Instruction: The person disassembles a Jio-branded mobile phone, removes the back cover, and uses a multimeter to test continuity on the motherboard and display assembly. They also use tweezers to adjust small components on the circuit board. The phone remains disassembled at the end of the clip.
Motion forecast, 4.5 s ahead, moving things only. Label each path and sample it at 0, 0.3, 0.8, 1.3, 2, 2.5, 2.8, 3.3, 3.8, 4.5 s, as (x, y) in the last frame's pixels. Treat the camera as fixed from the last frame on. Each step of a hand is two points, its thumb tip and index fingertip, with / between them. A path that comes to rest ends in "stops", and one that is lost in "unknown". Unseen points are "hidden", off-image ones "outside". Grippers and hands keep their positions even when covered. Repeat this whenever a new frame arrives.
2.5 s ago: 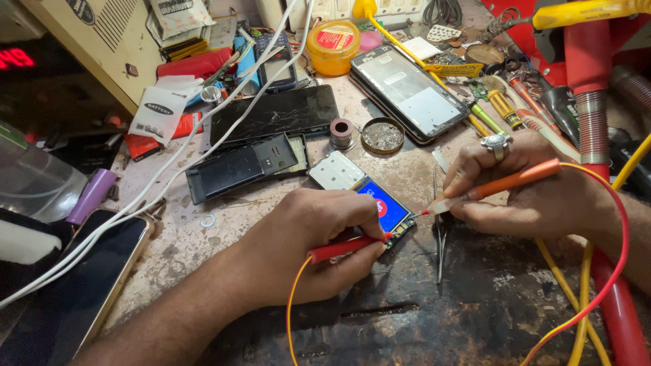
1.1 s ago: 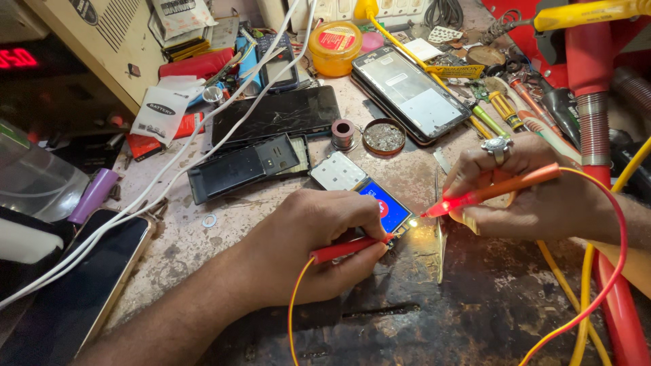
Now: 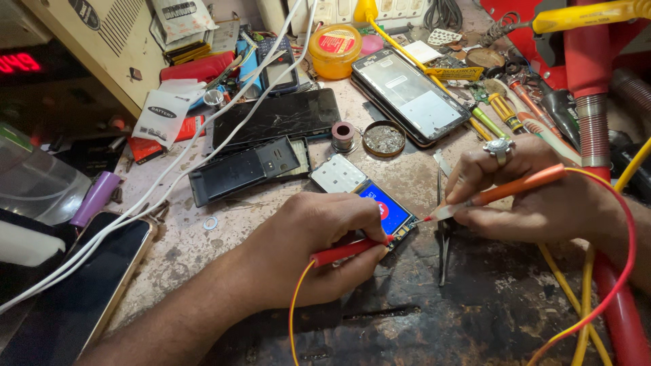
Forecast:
red test probe: (348, 250) (349, 250) (347, 250) (347, 249) (347, 249) (347, 249) (348, 249) (347, 249) (395, 284) (493, 141)
orange test probe with LED tip: (498, 193) (501, 192) (500, 191) (496, 194) (498, 192) (500, 191) (500, 191) (502, 191) (489, 258) (245, 182)
left hand: (380, 257)/(379, 240) (380, 256)/(379, 240) (379, 256)/(375, 240) (381, 256)/(377, 239) (379, 256)/(375, 240) (379, 255)/(377, 239) (380, 255)/(378, 238) (382, 255)/(377, 239) (411, 275)/(408, 252) (330, 166)/(341, 148)
right hand: (465, 216)/(457, 205) (465, 214)/(456, 204) (465, 214)/(458, 205) (464, 215)/(458, 202) (464, 216)/(456, 204) (466, 214)/(458, 203) (465, 215)/(457, 204) (463, 211)/(460, 200) (441, 293)/(434, 269) (488, 149)/(486, 126)

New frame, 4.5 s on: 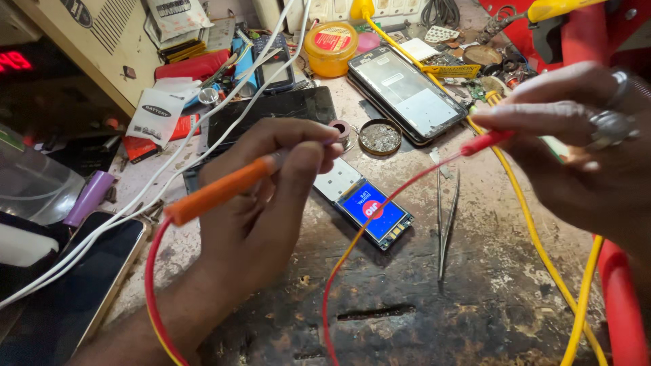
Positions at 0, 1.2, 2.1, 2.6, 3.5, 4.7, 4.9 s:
red test probe: (490, 139) (507, 192) (489, 198) (489, 197) (488, 197) (513, 183) (507, 150)
orange test probe with LED tip: (239, 181) (343, 249) (344, 253) (344, 254) (343, 253) (350, 258) (309, 223)
left hand: (324, 165)/(336, 146) (385, 259)/(375, 241) (382, 258)/(378, 243) (381, 257)/(377, 242) (378, 257)/(378, 242) (391, 257)/(375, 236) (388, 230)/(366, 202)
right hand: (485, 148)/(483, 124) (478, 214)/(479, 198) (466, 220)/(484, 206) (466, 219)/(513, 198) (468, 218)/(478, 202) (486, 195)/(482, 173) (495, 199)/(477, 172)

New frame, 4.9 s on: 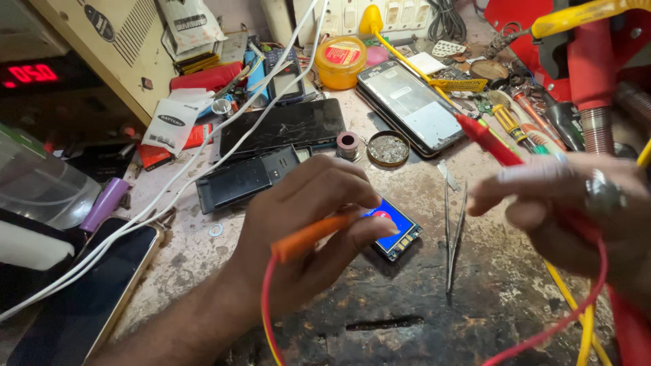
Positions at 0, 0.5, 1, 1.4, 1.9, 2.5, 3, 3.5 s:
red test probe: (514, 163) (458, 290) (457, 231) (266, 160) (179, 126) (268, 204) (341, 268) (353, 293)
orange test probe with LED tip: (317, 232) (387, 347) (349, 346) (510, 256) (612, 156) (637, 88) (549, 199) (529, 195)
left hand: (396, 241)/(375, 213) (399, 296)/(420, 245) (403, 237)/(415, 195) (291, 136)/(288, 121) (109, 94)/(220, 92) outside/(67, 42) (387, 276)/(383, 253) (404, 289)/(387, 265)
right hand: (501, 211)/(484, 184) (452, 337)/(425, 310) (435, 292)/(404, 248) (460, 227)/(467, 185) (566, 128)/(542, 121) (605, 75)/(579, 66) (514, 203)/(492, 183) (495, 216)/(496, 204)

